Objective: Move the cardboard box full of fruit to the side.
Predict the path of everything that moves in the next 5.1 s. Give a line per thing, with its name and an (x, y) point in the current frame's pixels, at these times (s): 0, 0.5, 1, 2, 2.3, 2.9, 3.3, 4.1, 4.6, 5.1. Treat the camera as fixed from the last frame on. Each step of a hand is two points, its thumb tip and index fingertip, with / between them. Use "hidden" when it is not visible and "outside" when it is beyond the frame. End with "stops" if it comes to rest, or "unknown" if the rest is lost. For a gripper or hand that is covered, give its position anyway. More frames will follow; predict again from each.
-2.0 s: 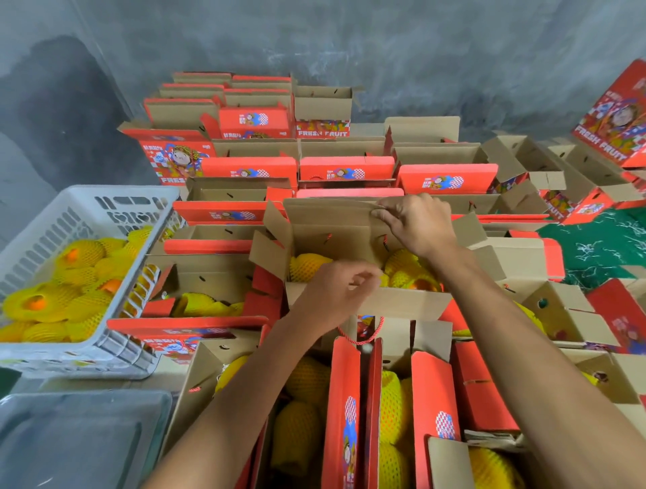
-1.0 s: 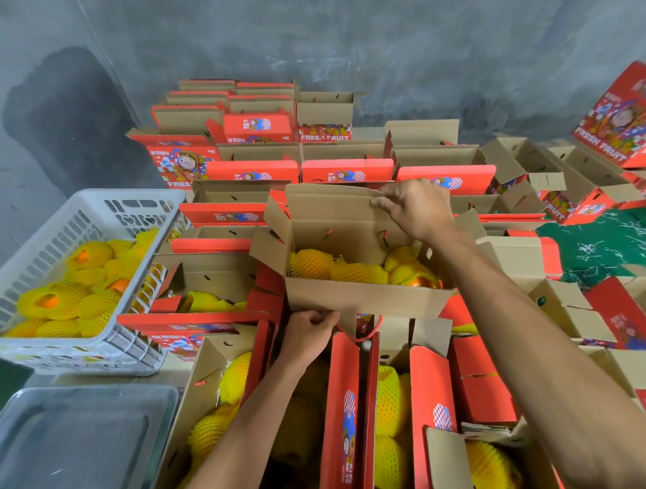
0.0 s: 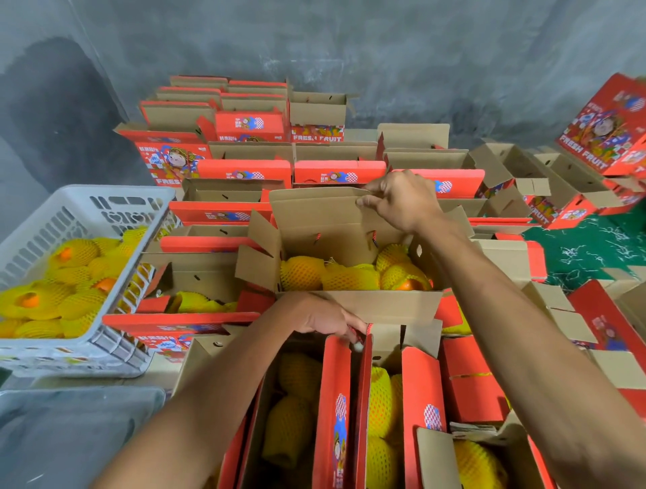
red cardboard fruit box: (345, 260) (348, 258) (347, 262) (335, 285) (336, 287) (336, 289) (337, 295) (331, 274) (331, 284) (333, 298)
left hand: (343, 336)/(366, 336) (367, 331)/(369, 340) (358, 340)/(377, 345) (370, 322)/(365, 313) (390, 330)/(379, 323) (375, 318)/(367, 316) (381, 320)/(379, 323) (377, 297)/(359, 296) (373, 325)/(373, 326) (387, 313)/(379, 329)
right hand: (358, 194)/(358, 192) (361, 189)/(366, 190) (362, 193)/(367, 193) (342, 225)/(341, 222) (343, 228)/(343, 226) (361, 255)/(350, 251) (402, 289)/(391, 276) (419, 349)/(413, 351) (407, 294)/(409, 290) (403, 312)/(411, 316)

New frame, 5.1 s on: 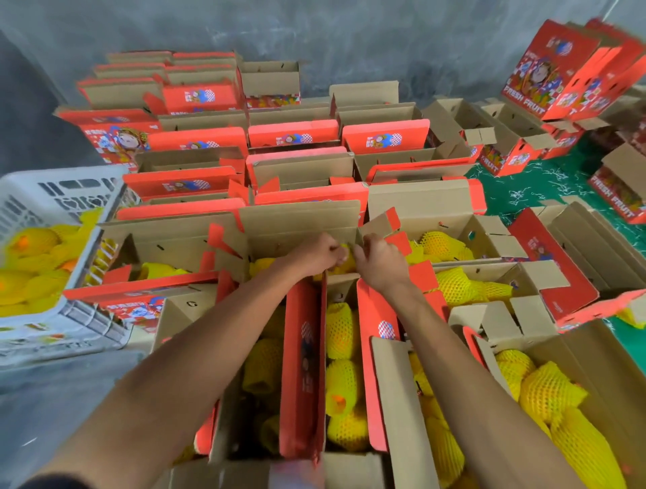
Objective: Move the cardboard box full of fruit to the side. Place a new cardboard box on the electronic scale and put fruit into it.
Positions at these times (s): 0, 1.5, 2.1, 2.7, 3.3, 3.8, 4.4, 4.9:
red cardboard fruit box: (432, 234) (431, 234) (445, 238) (476, 198) (401, 192) outside outside outside
left hand: (343, 250)/(338, 266) (444, 261)/(433, 271) (448, 258)/(440, 263) (484, 214)/(476, 220) (422, 209)/(414, 209) outside outside outside
right hand: (357, 247)/(366, 251) (436, 216)/(439, 183) (445, 201)/(442, 201) (500, 132)/(489, 135) (423, 41)/(408, 45) outside outside outside

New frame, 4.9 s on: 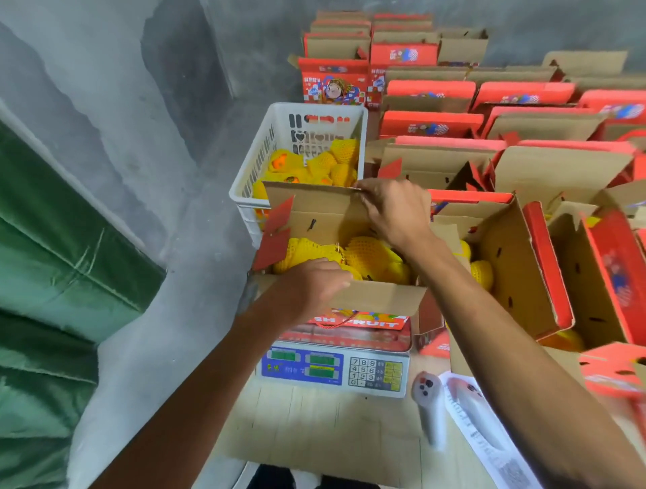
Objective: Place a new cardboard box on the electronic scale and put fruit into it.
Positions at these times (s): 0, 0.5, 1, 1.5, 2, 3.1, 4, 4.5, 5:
fruit in yellow foam net: hidden (316, 261) (316, 261) (316, 261) (318, 258) (309, 252) (227, 206) (267, 180) (268, 188)
fruit in yellow foam net: hidden hidden hidden hidden hidden hidden hidden (295, 168) (295, 186)
left hand: (340, 282)/(340, 286) (259, 277)/(275, 278) (187, 297)/(220, 294) (198, 306)/(229, 301) (194, 308)/(227, 303) (216, 317)/(224, 309) (219, 217)/(203, 196) (267, 184)/(267, 155) (267, 183)/(270, 169)
right hand: (361, 192)/(356, 184) (327, 239)/(331, 227) (311, 264)/(316, 256) (314, 264)/(325, 250) (290, 270)/(321, 256) (298, 232)/(312, 267) (213, 205)/(229, 180) (280, 153)/(281, 147) (282, 200)/(282, 172)

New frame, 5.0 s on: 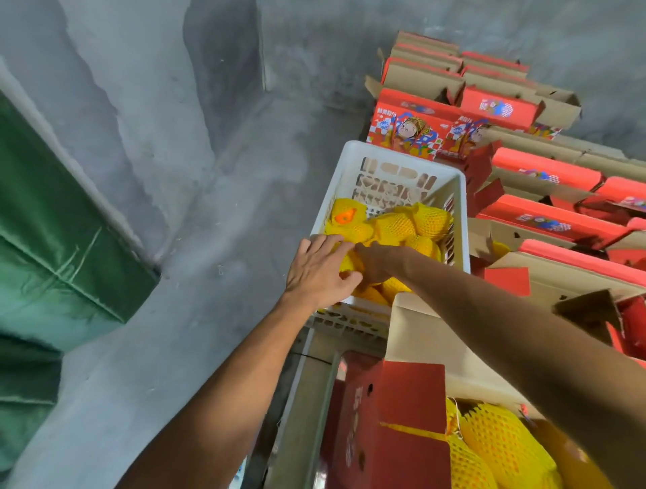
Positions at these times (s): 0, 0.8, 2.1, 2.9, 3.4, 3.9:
fruit in yellow foam net: (378, 270) (499, 346) outside outside (455, 459) (477, 332)
left hand: (352, 271)/(351, 243) (442, 355)/(442, 283) outside outside outside (416, 467)/(359, 433)
right hand: (356, 284)/(358, 242) (485, 363)/(504, 293) outside/(469, 487) (500, 488)/(499, 454) (430, 476)/(443, 453) (484, 335)/(492, 305)

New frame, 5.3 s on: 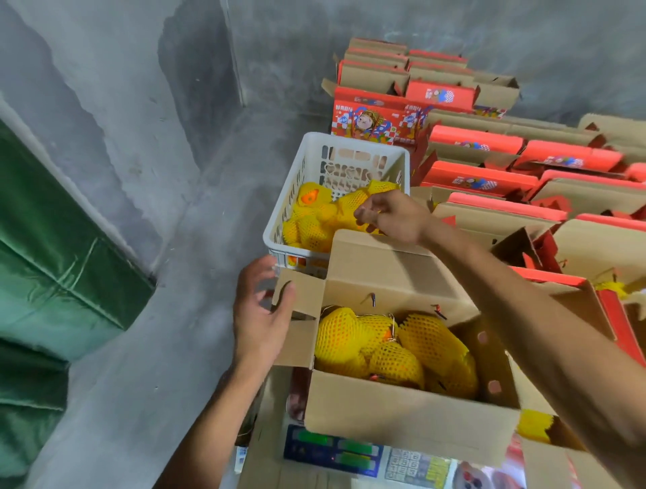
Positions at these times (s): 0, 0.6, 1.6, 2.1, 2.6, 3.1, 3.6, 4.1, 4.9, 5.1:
fruit in yellow foam net: (432, 345) (432, 345) (434, 342) (391, 352) (359, 318) (321, 221) (298, 224) (294, 227) (297, 233) (297, 233)
fruit in yellow foam net: hidden hidden hidden hidden hidden hidden hidden (320, 241) (330, 174) (344, 194)
fruit in yellow foam net: hidden hidden hidden hidden hidden hidden (368, 223) (356, 228) (372, 180) (395, 201)
left hand: (292, 288)/(278, 265) (348, 358)/(355, 345) (319, 386)/(332, 373) (327, 388)/(329, 353) (368, 350)/(338, 280) (334, 214)/(328, 189) (317, 223)/(297, 204) (314, 239)/(328, 227) (348, 188)/(335, 155) (366, 203)/(351, 165)
right hand: (363, 213)/(363, 222) (418, 301)/(418, 297) (409, 330)/(448, 318) (374, 337)/(399, 344) (345, 308)/(368, 290) (333, 197)/(335, 191) (361, 201)/(362, 210) (333, 235)/(353, 236) (363, 173)/(373, 155) (389, 186)/(390, 171)

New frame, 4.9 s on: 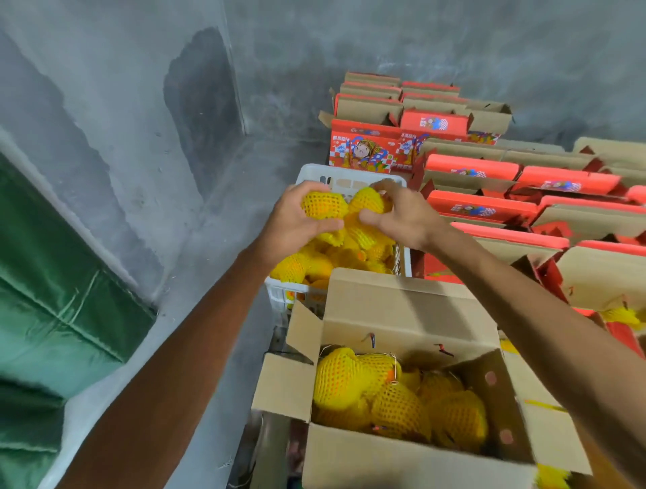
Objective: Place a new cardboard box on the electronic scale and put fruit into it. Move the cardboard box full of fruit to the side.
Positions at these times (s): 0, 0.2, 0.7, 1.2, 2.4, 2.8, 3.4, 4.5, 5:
red cardboard fruit box: (409, 393) (409, 393) (409, 393) (409, 393) (409, 393) (406, 386) (402, 388) outside outside
fruit in yellow foam net: (325, 212) (338, 235) (378, 366) (377, 376) (370, 410) stops
fruit in yellow foam net: (367, 217) (390, 240) (429, 376) (432, 391) (438, 395) stops
left hand: (343, 226)/(329, 193) (360, 245)/(344, 207) (396, 402)/(384, 336) (407, 399)/(365, 353) (405, 439)/(405, 421) (430, 462)/(417, 446) (431, 467)/(407, 456) outside unknown
right hand: (357, 212)/(368, 191) (383, 228)/(384, 210) (417, 388)/(444, 347) (433, 403)/(441, 362) (422, 361)/(427, 332) (416, 335)/(429, 296) (411, 323)/(451, 277) unknown

